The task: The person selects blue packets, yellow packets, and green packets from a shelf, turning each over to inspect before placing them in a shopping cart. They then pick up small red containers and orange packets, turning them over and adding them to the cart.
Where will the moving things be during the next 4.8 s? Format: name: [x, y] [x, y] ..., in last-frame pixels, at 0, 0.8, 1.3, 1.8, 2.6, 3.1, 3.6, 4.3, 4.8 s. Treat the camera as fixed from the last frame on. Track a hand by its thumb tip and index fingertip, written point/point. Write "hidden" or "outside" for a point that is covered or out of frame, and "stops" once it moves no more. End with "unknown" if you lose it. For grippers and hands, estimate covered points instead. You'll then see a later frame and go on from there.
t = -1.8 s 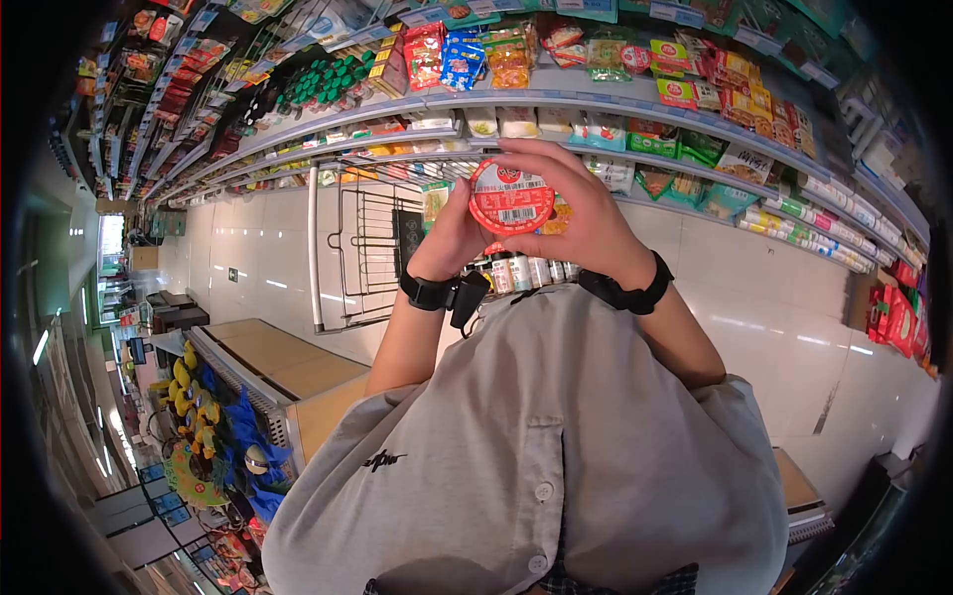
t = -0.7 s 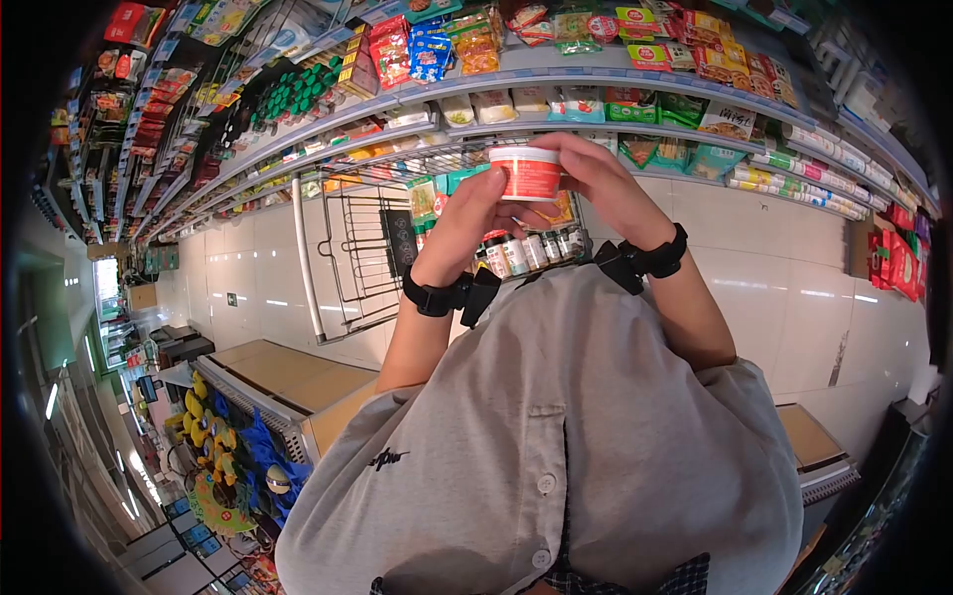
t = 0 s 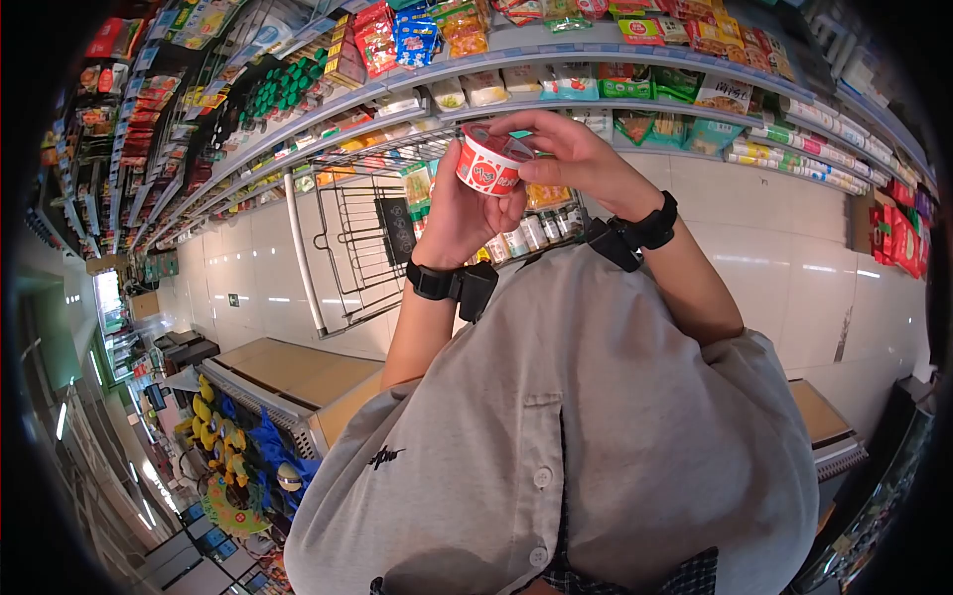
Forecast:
small round red-lidded sauce cup: [493, 161] [486, 188] [433, 196] [433, 171] stops
green and red sauce tub: outside outside outside outside outside outside outside [559, 58] [447, 171]
green and red sauce tub: [640, 31] [640, 31] [640, 31] [640, 31] [640, 31] [640, 31] [645, 31] [634, 26] [626, 8]
left hand: [450, 139]/[514, 150] [464, 173]/[511, 185] [419, 195]/[435, 194] [428, 181]/[425, 170] [417, 190]/[419, 185] [518, 100]/[519, 93] [626, 14]/outside [574, 61]/[544, 50] [446, 184]/[433, 156]
right hand: [524, 167]/[497, 129] [498, 204]/[482, 170] [435, 191]/[442, 186] [434, 168]/[438, 159] [473, 219]/[472, 218] [605, 102]/[599, 100] [664, 43]/[661, 51] [642, 34]/[642, 43] [649, 16]/[647, 21]

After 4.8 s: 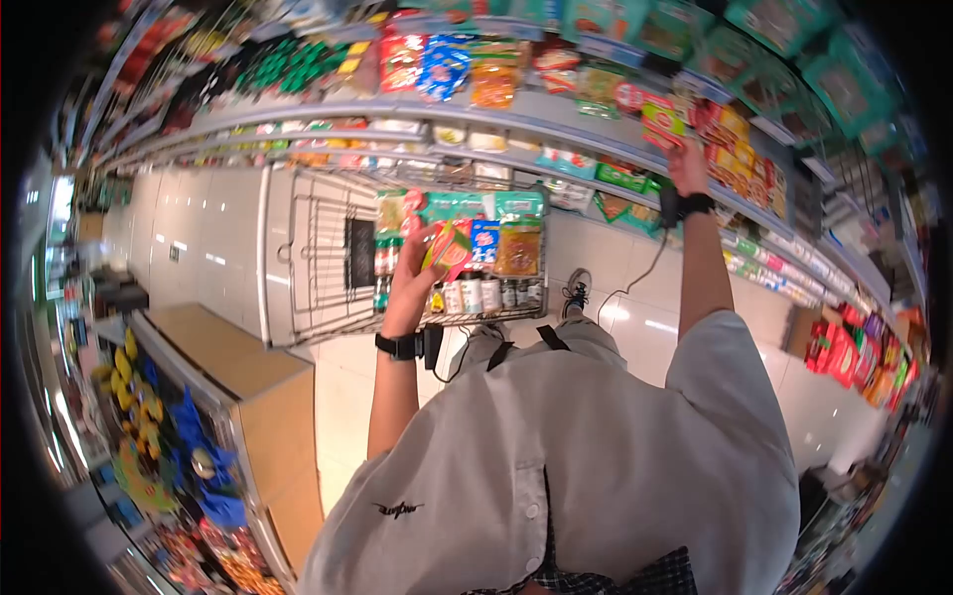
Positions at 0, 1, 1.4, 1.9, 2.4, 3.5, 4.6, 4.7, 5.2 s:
green and red sauce tub: [445, 251] [363, 331] [353, 318] [345, 328] [328, 321] [288, 338] [318, 332] [316, 330] [336, 335]
green and red sauce tub: [664, 122] [450, 299] [430, 300] [417, 307] [432, 297] [415, 306] [408, 317] [414, 305] [412, 304]
left hand: [442, 267]/[434, 229] [352, 338]/[348, 296] [312, 318]/[337, 288] [305, 318]/[339, 297] [294, 320]/[341, 298] [303, 369]/[260, 305] [277, 326]/[333, 302] [276, 325]/[332, 303] [296, 329]/[345, 306]
right hand: [681, 137]/[677, 139] [490, 274]/[447, 277] [464, 280]/[421, 281] [437, 299]/[413, 291] [455, 297]/[429, 282] [425, 348]/[430, 283] [419, 325]/[406, 285] [435, 306]/[412, 284] [424, 310]/[413, 285]

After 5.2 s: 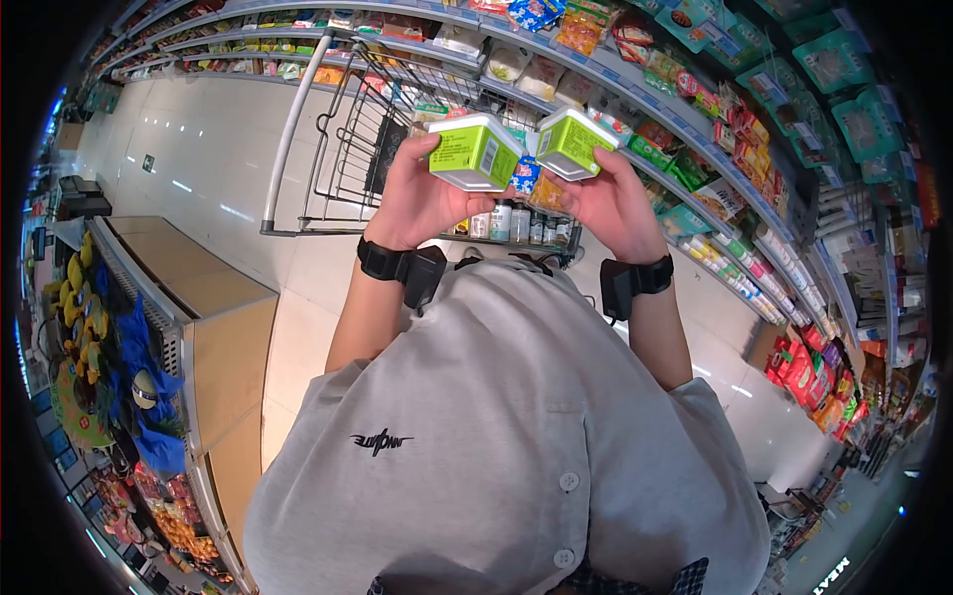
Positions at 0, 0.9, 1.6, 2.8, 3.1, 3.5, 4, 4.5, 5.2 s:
green and red sauce tub: [474, 153] [423, 122] [436, 126] [429, 143] [410, 145] [413, 151] [478, 141] stops
green and red sauce tub: [575, 144] [609, 137] [567, 156] [589, 173] [584, 180] [565, 161] [513, 123] [484, 125] [479, 123]
left hand: [430, 127]/[495, 125] [387, 130]/[427, 104] [385, 119]/[440, 111] [406, 130]/[450, 129] [368, 138]/[416, 131] [399, 146]/[395, 138] [479, 134]/[463, 131] [479, 144]/[468, 129] [401, 161]/[397, 155]
right hand: [597, 148]/[571, 131] [649, 153]/[618, 123] [614, 158]/[574, 145] [621, 162]/[587, 153] [614, 165]/[580, 153] [604, 155]/[561, 150] [514, 131]/[514, 132] [487, 128]/[489, 132] [533, 212]/[536, 215]

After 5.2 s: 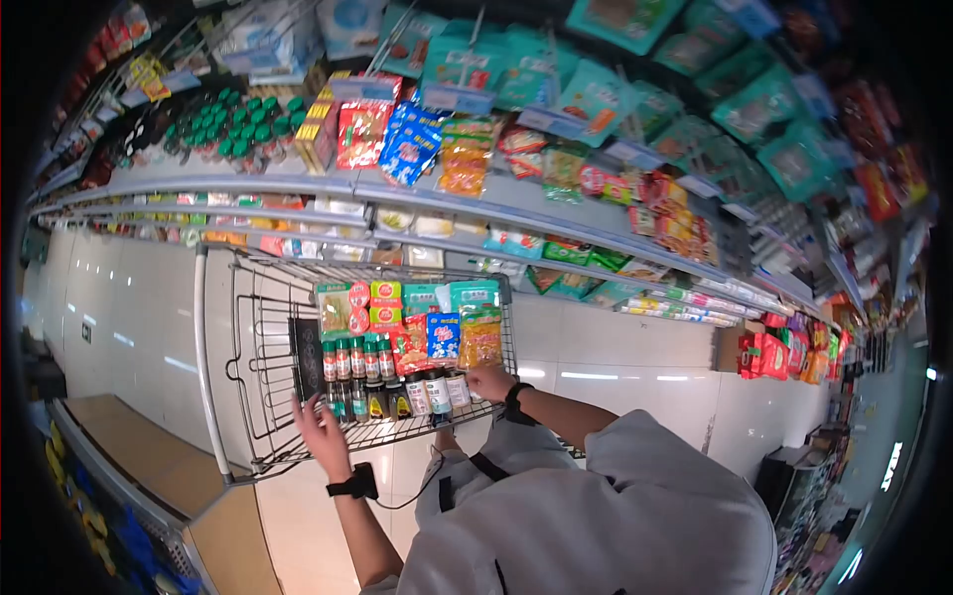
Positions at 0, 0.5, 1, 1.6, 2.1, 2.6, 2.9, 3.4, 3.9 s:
orange and red sauce tub: [670, 232] [670, 232] [670, 232] [672, 228] [690, 241] [608, 331] [578, 408] [503, 451] [510, 429]
orange and red sauce tub: hidden hidden hidden hidden hidden [585, 343] [511, 441] [405, 530] [432, 484]
left hand: [324, 408]/[318, 398] [383, 358]/[381, 336] [654, 261]/[648, 258] [669, 230]/[663, 231] [682, 243]/[672, 231] [587, 332]/[588, 317] [488, 451]/[486, 418] [422, 561]/[380, 501] [465, 529]/[394, 442]
right hand: [468, 386]/[471, 384] [583, 341]/[580, 342] [681, 243]/[681, 244] [678, 237]/[681, 235] [703, 256]/[706, 254] [626, 326]/[614, 324] [603, 391]/[593, 393] [526, 445]/[499, 428] [546, 448]/[508, 394]

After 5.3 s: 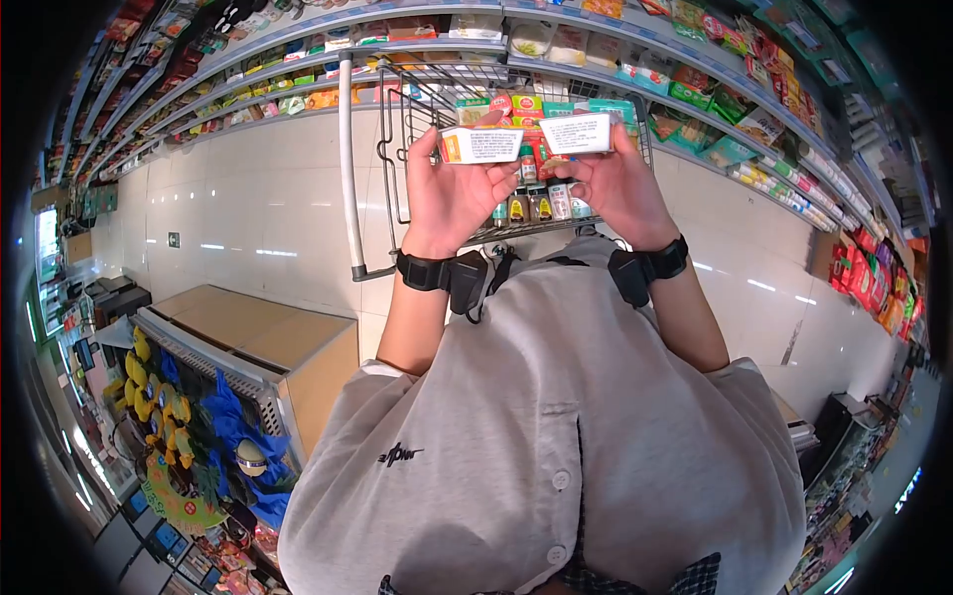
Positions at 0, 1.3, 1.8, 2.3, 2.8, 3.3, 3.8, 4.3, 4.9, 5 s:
orange and red sauce tub: [575, 134] [731, 124] [745, 142] [722, 134] [709, 114] [718, 116] [716, 112] [703, 123] stops
orange and red sauce tub: [481, 144] [640, 96] [664, 125] [648, 136] [647, 130] [651, 136] [618, 128] [609, 132] [623, 135] [618, 137]
left hand: [432, 127]/[503, 116] [635, 74]/[658, 83] [683, 130]/[650, 84] [635, 115]/[666, 110] [632, 119]/[643, 107] [649, 123]/[653, 117] [603, 117]/[621, 113] [593, 115]/[612, 122] [611, 129]/[618, 111] [603, 130]/[617, 111]
right hand: [624, 123]/[567, 124] [758, 132]/[730, 96] [774, 161]/[738, 94] [760, 129]/[713, 101] [739, 124]/[705, 89] [746, 117]/[710, 90] [749, 106]/[701, 99] [734, 115]/[690, 112] [716, 165]/[706, 106] [719, 157]/[704, 103]

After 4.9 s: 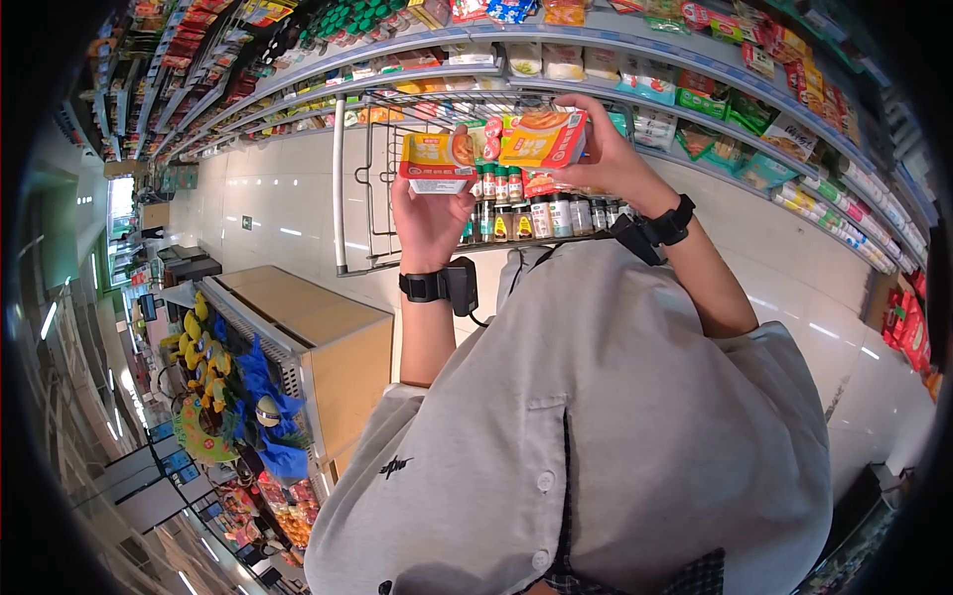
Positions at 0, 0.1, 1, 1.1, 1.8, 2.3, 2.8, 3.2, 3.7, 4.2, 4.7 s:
orange and red sauce tub: [542, 138] [546, 133] [539, 155] [527, 159] [581, 199] [560, 145] [556, 153] [559, 143] stops
orange and red sauce tub: [439, 161] [435, 164] [414, 179] [414, 178] [475, 177] [556, 173] [556, 174] [559, 163] stops
left hand: [399, 163]/[444, 137] [394, 165]/[440, 138] [346, 178]/[401, 163] [341, 178]/[390, 167] [437, 159]/[443, 157] [543, 154]/[537, 160] [540, 157]/[538, 161] [518, 151]/[524, 157] [340, 194]/[339, 201] [357, 183]/[346, 195] [517, 115]/[481, 83]
right hand: [555, 170]/[556, 103] [563, 160]/[560, 99] [532, 126]/[497, 132] [519, 129]/[483, 137] [557, 165]/[550, 167] [556, 127]/[557, 128] [556, 129]/[563, 138] [558, 128]/[559, 130] [590, 257]/[590, 241] [662, 222]/[664, 225] [823, 97]/[825, 93]

